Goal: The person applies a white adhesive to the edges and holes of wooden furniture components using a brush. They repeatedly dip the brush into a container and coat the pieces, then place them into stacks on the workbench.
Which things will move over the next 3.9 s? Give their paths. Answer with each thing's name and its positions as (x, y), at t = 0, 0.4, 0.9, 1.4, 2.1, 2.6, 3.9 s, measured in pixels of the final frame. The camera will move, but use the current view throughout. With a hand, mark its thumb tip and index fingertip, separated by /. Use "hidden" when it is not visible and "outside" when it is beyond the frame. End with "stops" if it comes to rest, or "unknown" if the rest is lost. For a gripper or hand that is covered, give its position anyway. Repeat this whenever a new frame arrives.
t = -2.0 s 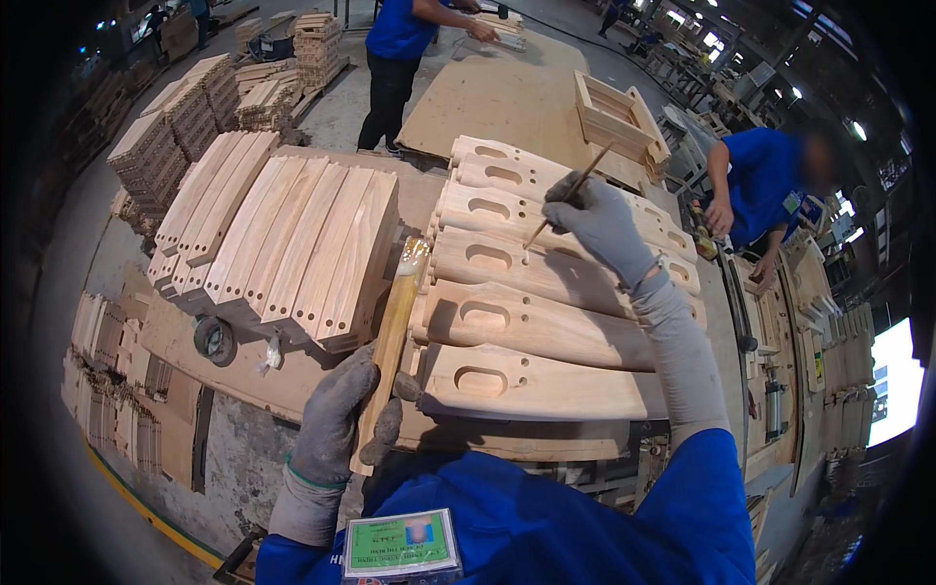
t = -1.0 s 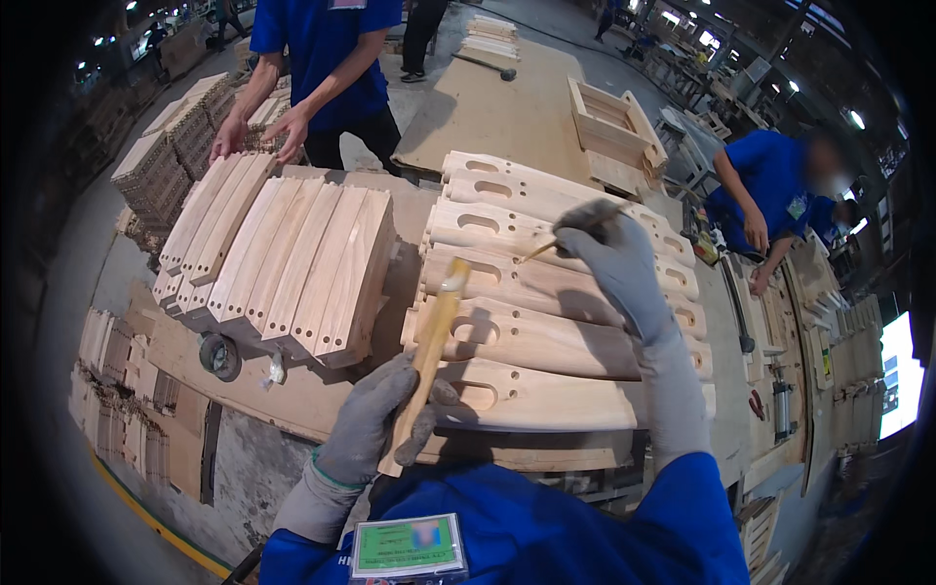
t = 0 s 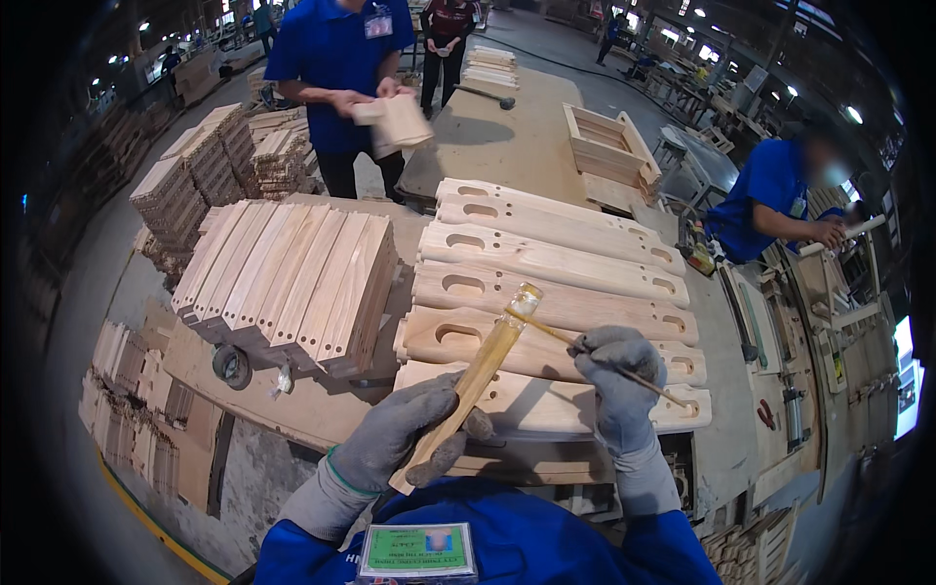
flat wooden glue paddle: (471, 385) (417, 370) (417, 373) (418, 373) (435, 389) (460, 407) (514, 378)
thin wooden applicator stick: (597, 358) (580, 278) (535, 282) (543, 273) (580, 279) (600, 292) (676, 358)
left hand: (444, 390)/(480, 385) (394, 369)/(426, 373) (398, 372)/(428, 364) (399, 373)/(427, 363) (415, 385)/(447, 395) (436, 410)/(464, 442) (484, 418)/(490, 371)
right hand: (576, 367)/(595, 360) (561, 276)/(566, 282) (506, 297)/(524, 302) (512, 296)/(512, 291) (552, 281)/(557, 282) (612, 284)/(607, 283) (694, 355)/(696, 352)

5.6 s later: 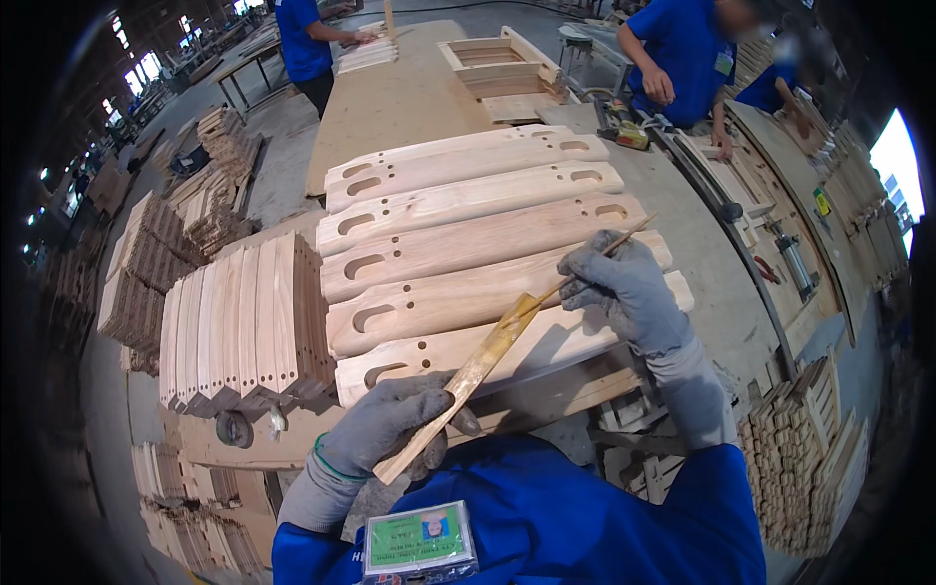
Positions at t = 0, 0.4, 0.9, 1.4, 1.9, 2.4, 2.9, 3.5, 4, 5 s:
flat wooden glue paddle: (461, 386) (443, 377) (438, 378) (435, 386) (442, 371) (424, 363) (445, 362) (521, 350) (602, 350) (327, 537)
thin wooden applicator stick: (588, 265) (617, 303) (596, 348) (585, 300) (568, 346) (681, 214) (669, 232) (674, 228) (674, 228) hidden
left hand: (439, 391)/(467, 382) (421, 378)/(465, 374) (412, 368)/(473, 369) (436, 395)/(456, 374) (449, 407)/(440, 357) (420, 404)/(410, 357) (432, 406)/(417, 362) (472, 395)/(442, 359) (524, 381)/(501, 339) (374, 539)/(345, 502)
right hand: (579, 256)/(577, 258) (613, 286)/(616, 277) (558, 341)/(578, 333) (575, 308)/(593, 302) (563, 353)/(583, 345) (665, 212)/(663, 215) (650, 251)/(644, 250) (717, 315)/(720, 319) (708, 314)/(718, 303) (547, 407)/(549, 398)

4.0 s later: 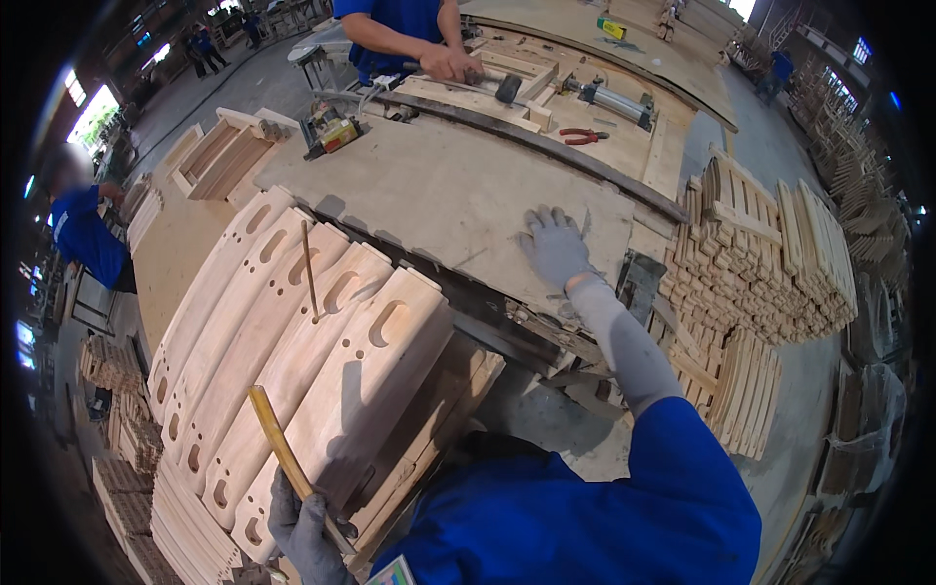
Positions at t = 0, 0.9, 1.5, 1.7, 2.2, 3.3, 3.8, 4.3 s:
flat wooden glue paddle: (297, 474) outside outside outside outside outside stops
left hand: (312, 498)/(285, 466) outside outside outside outside outside outside outside
right hand: (523, 244)/(529, 223) (345, 506)/(339, 500) outside outside outside outside outside outside

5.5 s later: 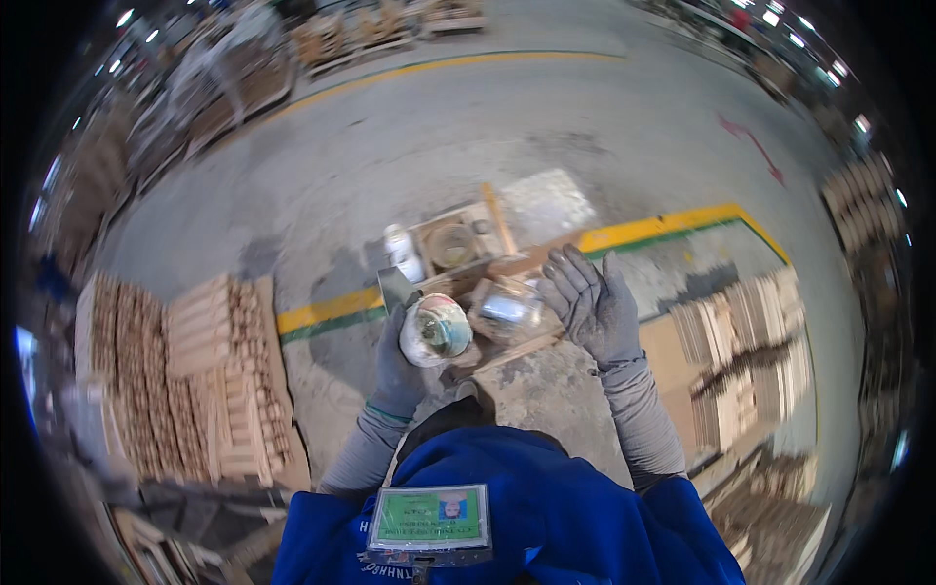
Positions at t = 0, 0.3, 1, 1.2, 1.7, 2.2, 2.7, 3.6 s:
small round glue cup: (436, 329) (349, 368) (411, 453) (410, 447) (360, 425) (312, 494) (293, 507) (367, 392)
white plastic glue bottle: (398, 243) (398, 243) (401, 234) (384, 180) (305, 215) hidden hidden hidden
left hand: (400, 313)/(438, 302) (314, 367)/(343, 347) (377, 482)/(392, 449) (376, 476)/(390, 441) (321, 446)/(333, 401) (272, 513)/(270, 469) (272, 498)/(255, 461) (294, 369)/(333, 305)
right hand: (619, 258)/(568, 251) (465, 229)/(452, 231) (413, 256)/(399, 233) (399, 201)/(378, 183) (358, 204)/(303, 158) (127, 274)/(97, 376) unknown

